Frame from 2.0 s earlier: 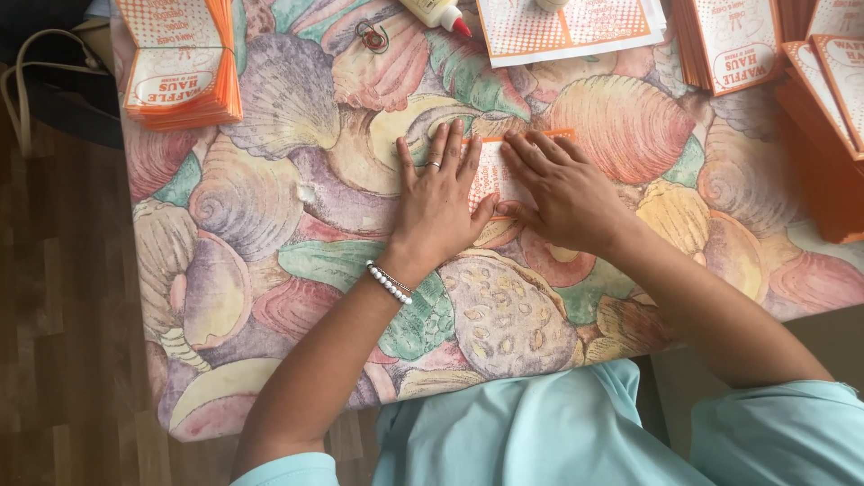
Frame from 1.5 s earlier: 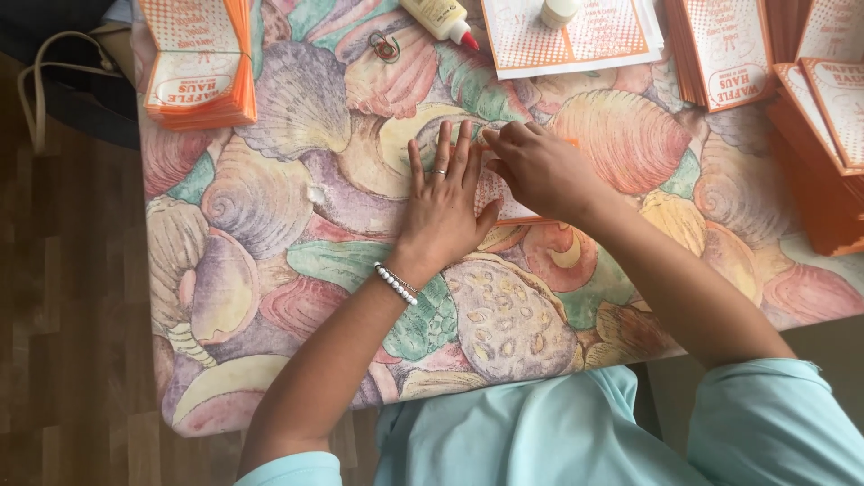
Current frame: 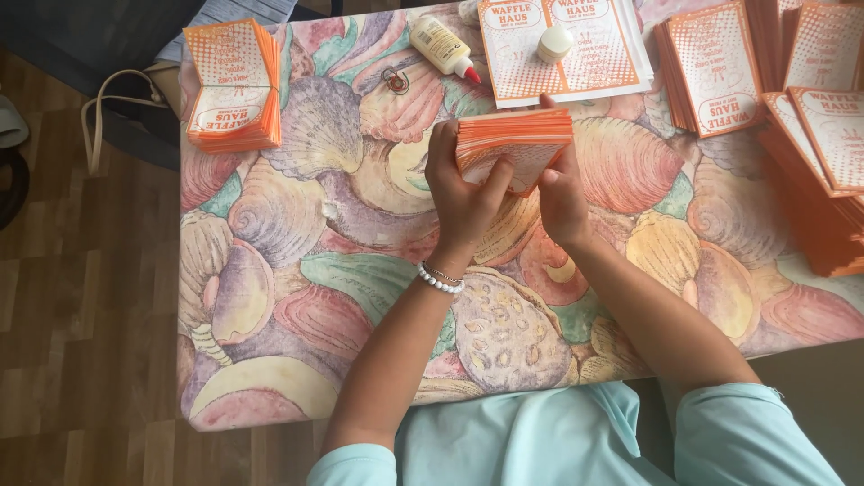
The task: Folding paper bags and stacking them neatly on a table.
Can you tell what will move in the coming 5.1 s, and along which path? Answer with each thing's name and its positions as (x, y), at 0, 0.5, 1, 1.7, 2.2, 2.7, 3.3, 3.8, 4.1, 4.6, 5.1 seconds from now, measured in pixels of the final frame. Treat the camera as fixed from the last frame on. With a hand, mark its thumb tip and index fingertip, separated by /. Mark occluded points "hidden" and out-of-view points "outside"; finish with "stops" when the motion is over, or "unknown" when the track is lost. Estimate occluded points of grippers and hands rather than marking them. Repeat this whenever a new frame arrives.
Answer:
stack of folded orange-and-white paper bags: (514, 149) (519, 151) (512, 153) (523, 145) (523, 140) (523, 138) (522, 141) (519, 179) (502, 188) (490, 161) (502, 165)
left hand: (500, 157)/(481, 134) (474, 135)/(483, 136) (506, 159)/(505, 122) (492, 107)/(504, 118) (483, 99)/(488, 97) (478, 99)/(498, 110) (467, 90)/(478, 134) (480, 139)/(479, 116) (441, 154)/(437, 145) (441, 172)/(394, 106) (460, 186)/(456, 161)
right hand: (541, 172)/(548, 100) (581, 135)/(573, 95) (562, 125)/(539, 118) (574, 120)/(598, 69) (569, 114)/(559, 86) (575, 118)/(572, 77) (556, 120)/(552, 103) (546, 97)/(559, 55) (487, 112)/(479, 88) (520, 149)/(511, 127) (543, 182)/(583, 102)

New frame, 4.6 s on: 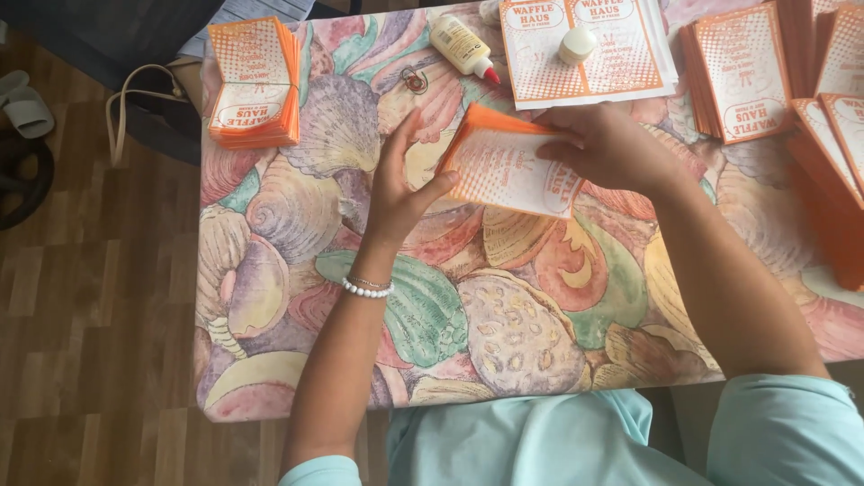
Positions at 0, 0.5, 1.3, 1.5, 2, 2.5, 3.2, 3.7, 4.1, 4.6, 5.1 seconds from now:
left hand: (462, 173)/(416, 105) (478, 186)/(475, 161) (485, 162)/(447, 130) (493, 228)/(494, 105) (479, 206)/(494, 109) (481, 203)/(492, 105) (495, 177)/(504, 102) (493, 173)/(485, 137) (498, 181)/(490, 135) (495, 182)/(485, 134) (491, 184)/(489, 136)
right hand: (541, 151)/(533, 129) (564, 185)/(608, 105) (555, 171)/(553, 138) (556, 170)/(552, 140) (556, 181)/(588, 95) (502, 145)/(500, 122) (491, 173)/(497, 137) (499, 167)/(498, 130) (521, 196)/(527, 125) (490, 178)/(490, 136) (486, 188)/(492, 136)

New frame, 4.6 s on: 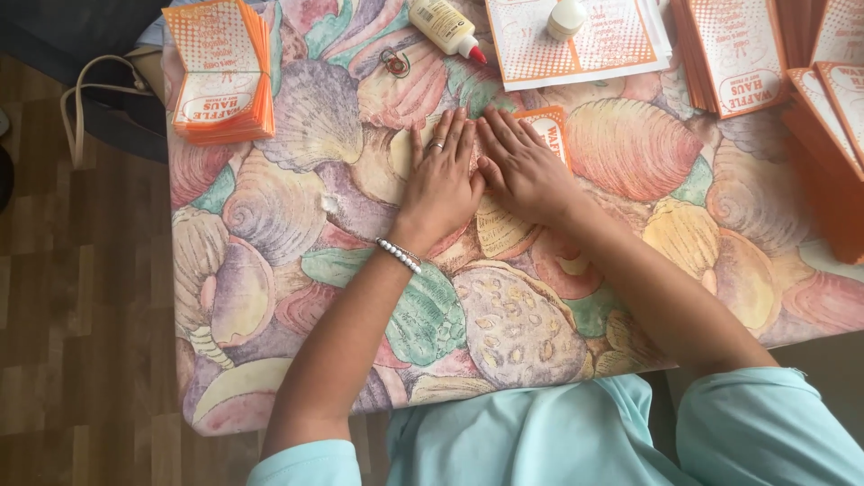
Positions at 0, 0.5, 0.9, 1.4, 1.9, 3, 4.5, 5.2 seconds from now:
stack of folded orange-and-white paper bags: (489, 151) (488, 151) (491, 154) (504, 155) (514, 155) (519, 156) (509, 148) (522, 141)
left hand: (485, 169)/(472, 118) (482, 172)/(477, 120) (480, 176)/(469, 124) (472, 175)/(473, 139) (460, 189)/(458, 136) (456, 197)/(463, 145) (464, 200)/(487, 75) (457, 197)/(496, 77)
right hand: (481, 165)/(478, 121) (477, 176)/(480, 120) (503, 191)/(504, 129) (542, 195)/(521, 126) (541, 197)/(531, 118) (547, 205)/(520, 114) (546, 198)/(506, 93) (658, 77)/(707, 12)

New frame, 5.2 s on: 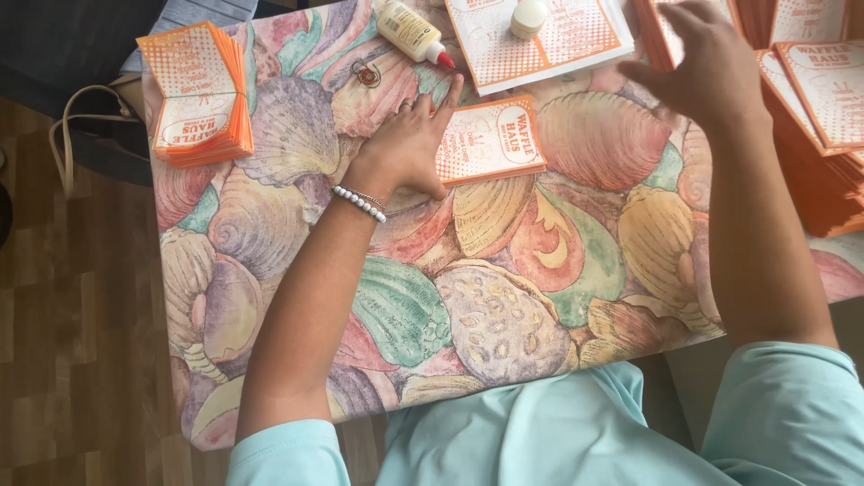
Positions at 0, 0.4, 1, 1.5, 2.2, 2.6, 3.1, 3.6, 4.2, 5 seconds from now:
Waffle Haus paper bag: hidden hidden (524, 215) (523, 233) (521, 255) (541, 254) stops
Waffle Haus paper bag: hidden hidden hidden hidden hidden (491, 220) (496, 221) (511, 254) (512, 223) (512, 223)
Waffle Haus paper bag: hidden hidden (527, 219) (501, 221) (360, 141) (489, 207) (499, 215) (414, 157) (521, 259) (512, 291)
left hand: (433, 199)/(460, 79) (433, 197)/(464, 76) (478, 225)/(484, 191) (448, 216)/(444, 204) (302, 160)/(302, 155) (436, 209)/(431, 216) (437, 216)/(434, 215) (349, 179)/(351, 176) (496, 265)/(512, 227) (478, 200)/(473, 144)
right hand: (617, 67)/(659, 1) (678, 74)/(689, 96) (564, 200)/(568, 186) (536, 204)/(547, 173) (563, 256)/(518, 215) (550, 203)/(560, 159) (560, 195)/(564, 166) (576, 205)/(552, 216) (676, 87)/(685, 96) (600, 176)/(619, 162)

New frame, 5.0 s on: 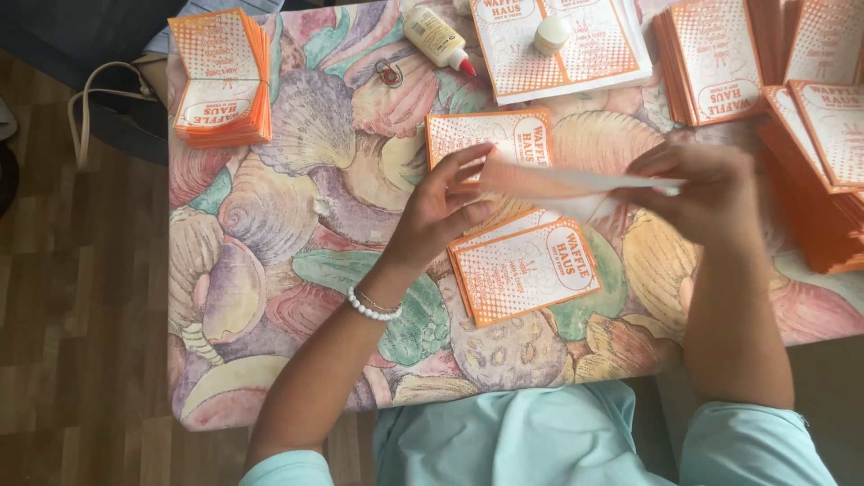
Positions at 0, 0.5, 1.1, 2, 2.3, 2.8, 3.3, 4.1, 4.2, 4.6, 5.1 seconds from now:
Waffle Haus paper bag: (574, 186) (546, 229) (534, 212) (516, 267) (516, 267) (516, 267) hidden hidden hidden hidden hidden
Waffle Haus paper bag: hidden hidden hidden (504, 191) (523, 202) (540, 241) (536, 228) hidden hidden hidden hidden
Waffle Haus paper bag: (574, 186) (545, 232) (535, 211) (501, 189) (522, 200) (387, 119) (539, 270) (533, 265) (587, 260) stops
Waffle Haus paper bag: hidden hidden hidden hidden hidden hidden hidden (662, 92) (630, 121) (536, 226) (528, 223)
Waffle Haus paper bag: hidden hidden hidden hidden hidden hidden hidden (662, 92) (630, 121) (537, 226) (528, 219)
left hand: (493, 205)/(492, 151) (481, 227)/(493, 204) (468, 203)/(476, 194) (441, 182)/(445, 191) (460, 195)/(462, 206) (323, 134)/(330, 124) (463, 257)/(493, 263) (516, 266)/(508, 220) (492, 238)/(487, 193) (464, 246)/(489, 204) (464, 204)/(468, 196)
right hand: (612, 193)/(632, 181) (590, 203)/(604, 197) (572, 191)/(583, 171) (651, 168)/(633, 105) (585, 176)/(600, 134) (603, 194)/(597, 183) (662, 123)/(710, 82) (694, 121)/(713, 115) (664, 142)/(693, 133) (588, 214)/(604, 205) (568, 204)/(579, 159)

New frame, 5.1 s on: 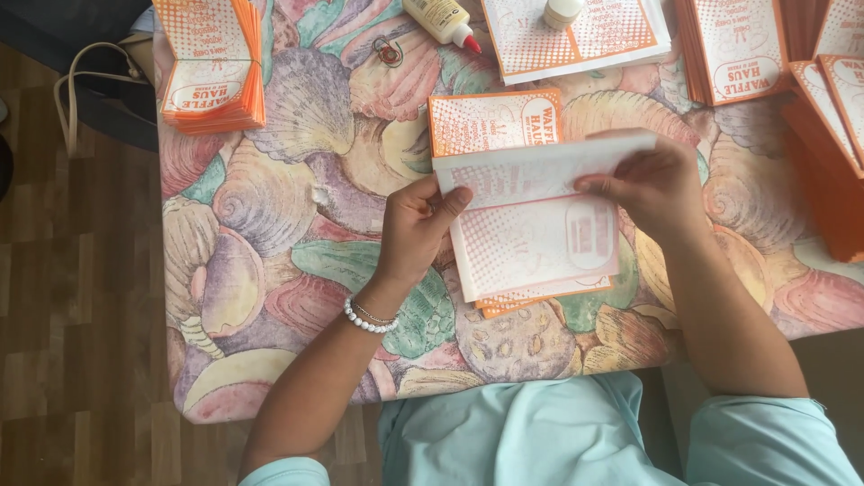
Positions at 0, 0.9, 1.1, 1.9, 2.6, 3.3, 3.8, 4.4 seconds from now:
Waffle Haus paper bag: (537, 213) (512, 267) (526, 267) (587, 275) stops
Waffle Haus paper bag: hidden (770, 132) (684, 154) (515, 271) (562, 281) stops
Waffle Haus paper bag: (537, 209) (780, 126) (697, 152) (582, 209) (495, 252) (501, 258) stops
Waffle Haus paper bag: hidden hidden hidden hidden hidden (649, 67) (524, 229) (563, 195)
Waffle Haus paper bag: hidden hidden hidden hidden hidden (649, 67) (524, 224) (416, 149)
left hand: (469, 193)/(473, 185) (466, 222)/(486, 223) (454, 234)/(487, 230) (465, 231)/(484, 232) (539, 294)/(552, 239) (474, 197)/(477, 168) (469, 194)/(473, 197) (368, 141)/(362, 161)
right hand: (579, 191)/(592, 143) (839, 123)/(845, 137) (731, 156)/(725, 111) unknown

